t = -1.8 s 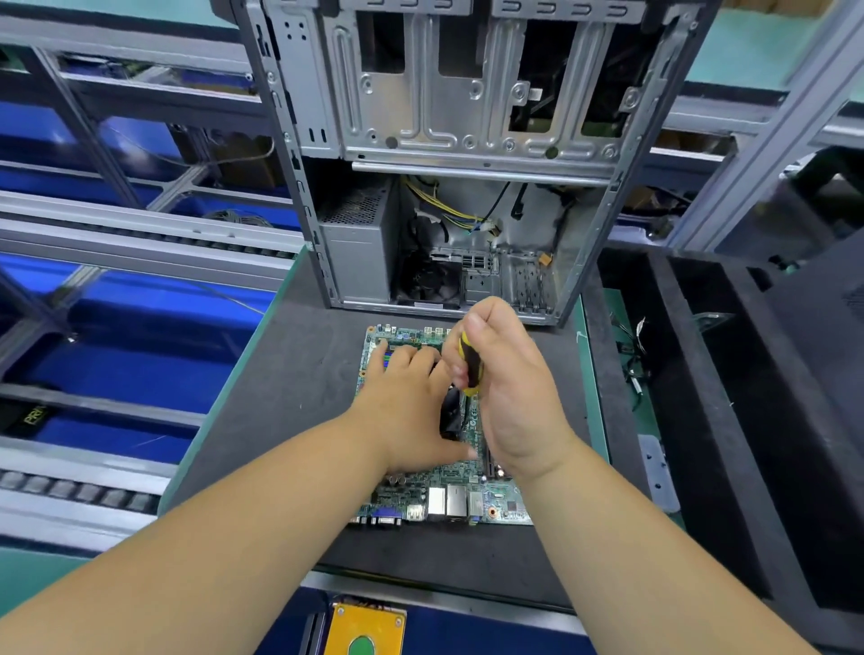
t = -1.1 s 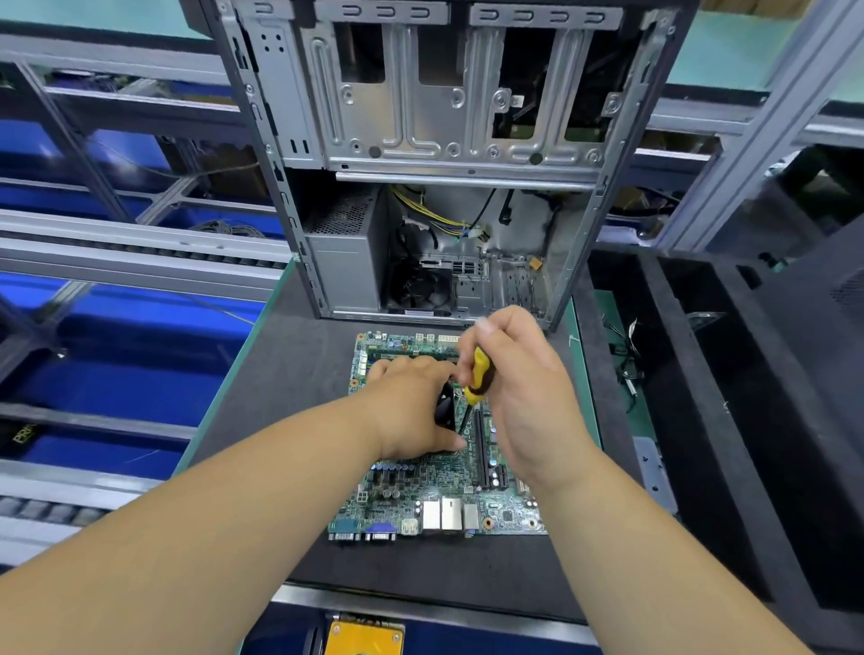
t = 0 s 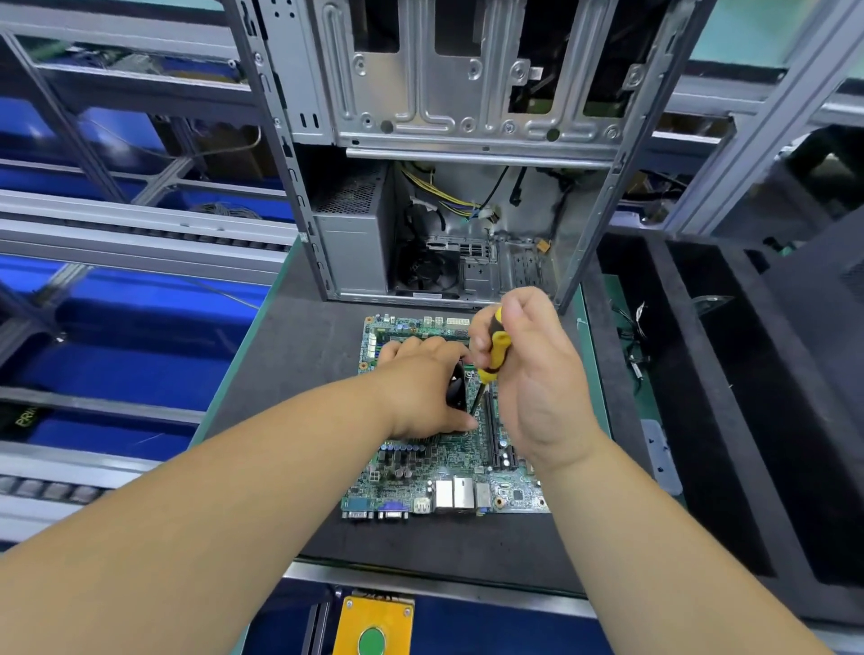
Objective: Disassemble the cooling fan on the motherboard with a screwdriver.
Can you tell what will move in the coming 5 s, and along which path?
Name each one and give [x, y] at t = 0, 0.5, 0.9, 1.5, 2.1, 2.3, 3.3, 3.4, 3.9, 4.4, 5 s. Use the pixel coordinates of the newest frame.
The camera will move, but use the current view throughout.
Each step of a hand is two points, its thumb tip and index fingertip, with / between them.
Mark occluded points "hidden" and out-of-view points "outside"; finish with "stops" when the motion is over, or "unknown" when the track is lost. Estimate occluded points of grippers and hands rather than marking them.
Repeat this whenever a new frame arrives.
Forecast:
yellow and black screwdriver: [493, 362] [488, 360] [492, 363] [483, 368] [498, 368] [485, 372] [493, 367] [492, 363] [528, 337] [584, 343] [554, 306]
left hand: [481, 418]/[472, 357] [481, 418]/[472, 351] [481, 418]/[472, 361] [482, 419]/[458, 385] [482, 419]/[473, 370] [483, 418]/[472, 356] [481, 418]/[470, 358] [481, 419]/[472, 350] [473, 417]/[466, 357] [438, 421]/[461, 357] [436, 375]/[409, 324]
right hand: [503, 301]/[495, 323] [490, 299]/[492, 312] [516, 292]/[473, 326] [500, 301]/[460, 337] [518, 295]/[482, 340] [494, 316]/[484, 340] [498, 294]/[491, 324] [499, 298]/[490, 319] [568, 242]/[530, 289] [602, 279]/[593, 305] [579, 230]/[560, 270]

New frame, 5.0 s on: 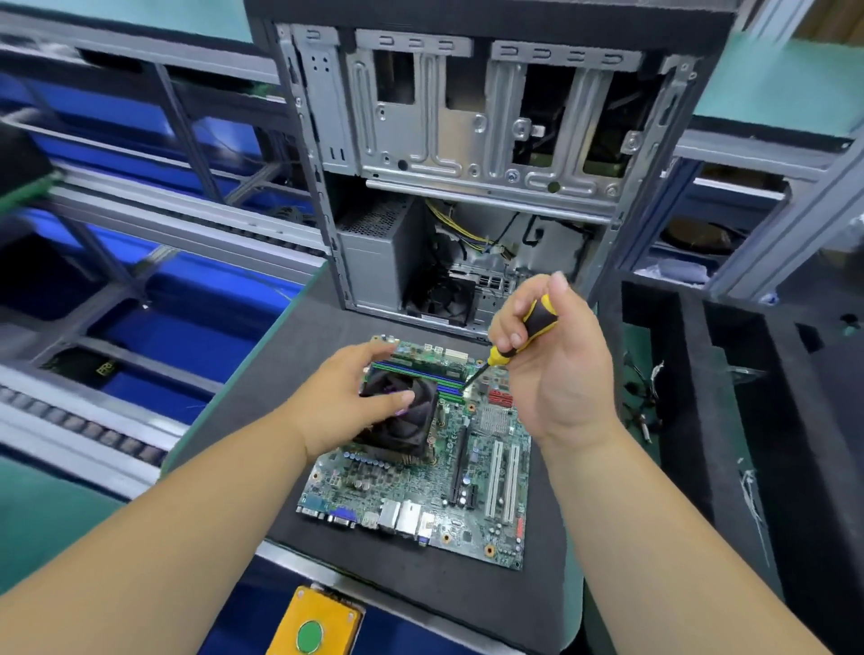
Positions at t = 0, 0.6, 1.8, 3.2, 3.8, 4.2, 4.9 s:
yellow and black screwdriver: [506, 350] [365, 318] [357, 335] [336, 329] [337, 329] [342, 332] [347, 331]
left hand: [410, 396]/[398, 344] [364, 396]/[363, 382] [368, 391]/[362, 384] [373, 385]/[376, 353] [379, 390]/[383, 361] [381, 391]/[386, 362] [384, 392]/[390, 365]
right hand: [539, 283]/[517, 317] [377, 269]/[366, 293] [368, 287]/[355, 312] [321, 285]/[325, 312] [318, 269]/[326, 299] [342, 255]/[339, 310] [351, 251]/[336, 301]

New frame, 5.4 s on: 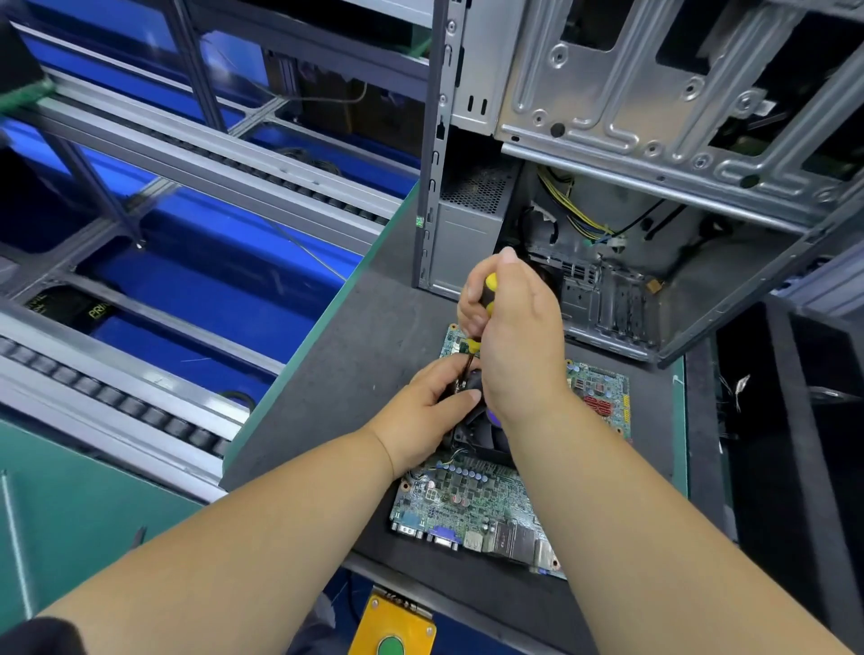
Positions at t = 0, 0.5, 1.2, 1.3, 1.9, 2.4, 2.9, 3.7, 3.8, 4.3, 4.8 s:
yellow and black screwdriver: [478, 336] [472, 334] [467, 334] [480, 335] [469, 335] [484, 337] [483, 339] [459, 339] [473, 328] [621, 341] [631, 376]
left hand: [479, 392]/[490, 361] [481, 392]/[495, 364] [482, 393]/[493, 362] [483, 396]/[492, 362] [482, 393]/[497, 365] [495, 399]/[493, 383] [463, 393]/[466, 383] [457, 400]/[454, 391] [459, 401]/[452, 390] [467, 363]/[480, 355] [574, 441]/[560, 396]
right hand: [492, 254]/[466, 296] [476, 269]/[472, 280] [472, 269]/[459, 288] [504, 273]/[474, 297] [474, 267]/[465, 297] [506, 257]/[473, 301] [513, 252]/[472, 302] [446, 273]/[451, 296] [486, 250]/[469, 280] [670, 261]/[641, 305] [656, 308]/[648, 346]

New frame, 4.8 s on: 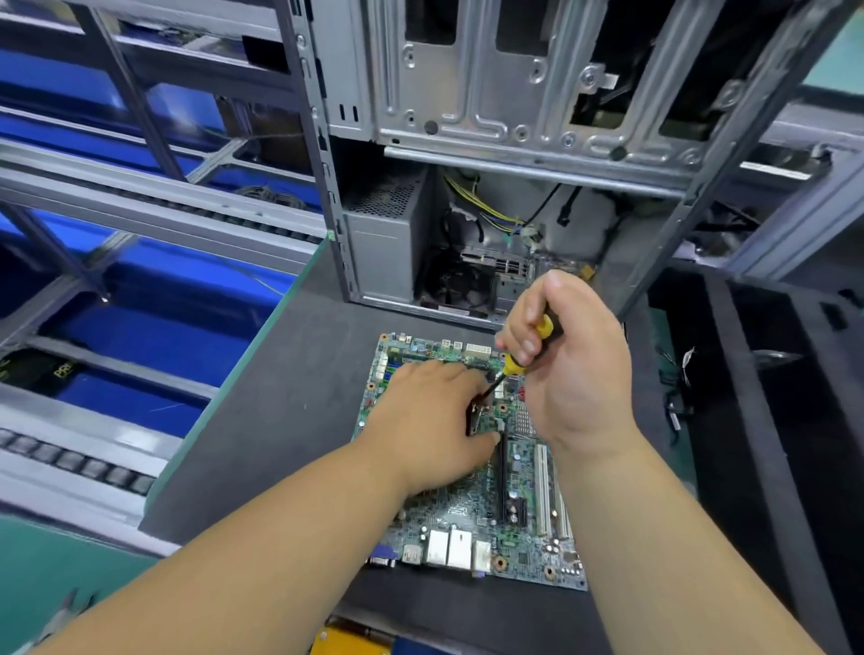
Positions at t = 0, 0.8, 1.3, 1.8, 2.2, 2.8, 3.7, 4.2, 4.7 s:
yellow and black screwdriver: [521, 357] [500, 358] [498, 368] [511, 361] stops
left hand: [500, 433]/[486, 390] [486, 420]/[469, 406] [490, 417]/[477, 401] [483, 418]/[472, 389] [484, 417]/[436, 380] stops
right hand: [537, 286]/[529, 323] [503, 281]/[497, 307] [491, 308]/[490, 346] [503, 311]/[519, 343] [507, 299]/[504, 321] [499, 291]/[502, 332] [529, 286]/[501, 311] [530, 290]/[520, 307] [521, 283]/[510, 304]

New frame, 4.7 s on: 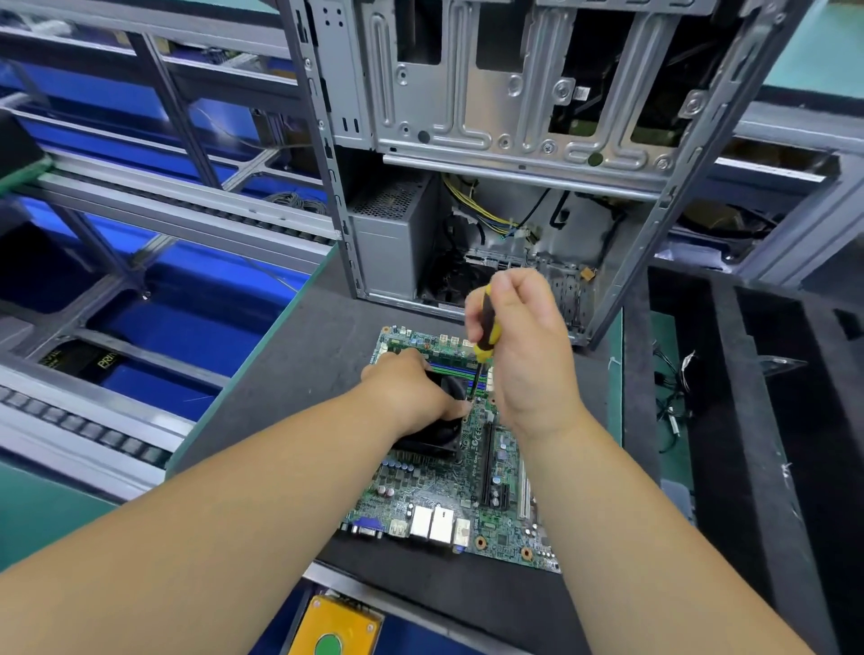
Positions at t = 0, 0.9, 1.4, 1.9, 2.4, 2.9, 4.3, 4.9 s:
yellow and black screwdriver: [486, 344] [496, 347] [494, 348] [504, 358] [493, 347] [495, 346] [512, 311] [363, 379]
left hand: [472, 405]/[427, 371] [473, 403]/[427, 367] [473, 403]/[427, 366] [462, 403]/[427, 367] [462, 400]/[427, 364] [473, 402]/[427, 363] [337, 388]/[362, 367] [368, 436]/[367, 422]
right hand: [495, 278]/[486, 298] [517, 292]/[492, 307] [499, 274]/[492, 303] [548, 294]/[477, 331] [518, 289]/[478, 329] [493, 291]/[493, 314] [540, 243]/[516, 262] [368, 309]/[353, 349]

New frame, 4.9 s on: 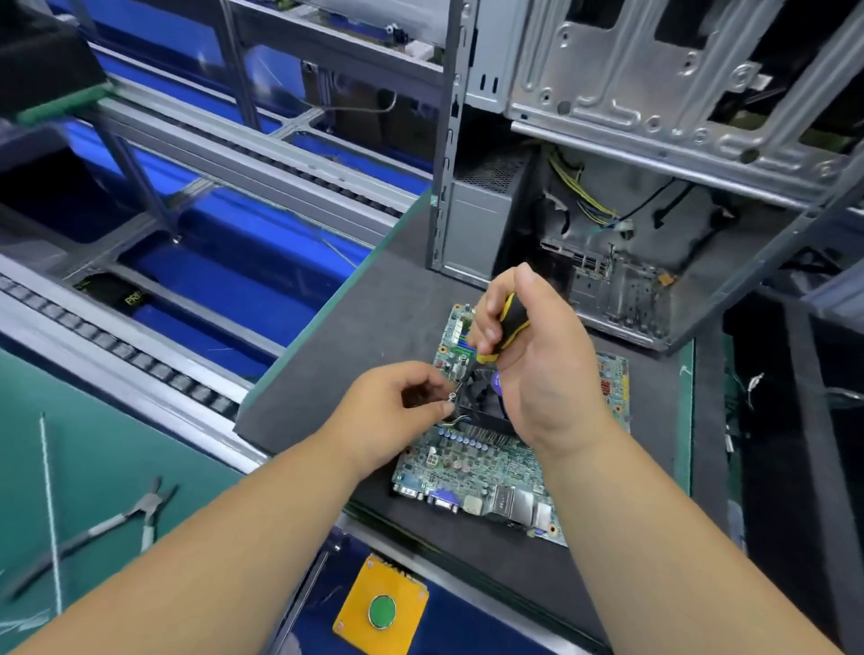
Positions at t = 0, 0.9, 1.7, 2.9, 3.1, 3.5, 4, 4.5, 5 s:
yellow and black screwdriver: [494, 347] [470, 347] [454, 345] [472, 350] [484, 349] [471, 349] [436, 349] [438, 352] [451, 338]
left hand: [450, 408]/[451, 394] [453, 398]/[448, 400] [459, 361]/[475, 360] [489, 371]/[499, 363] [476, 359]/[503, 338] [472, 367]/[480, 352] [444, 412]/[451, 389] [447, 412]/[449, 404] [449, 411]/[441, 411]
right hand: [509, 277]/[490, 315] [488, 268]/[469, 300] [443, 273]/[438, 302] [464, 232]/[488, 306] [467, 241]/[509, 307] [464, 231]/[474, 302] [407, 236]/[432, 299] [447, 290]/[435, 317] [474, 250]/[459, 282]

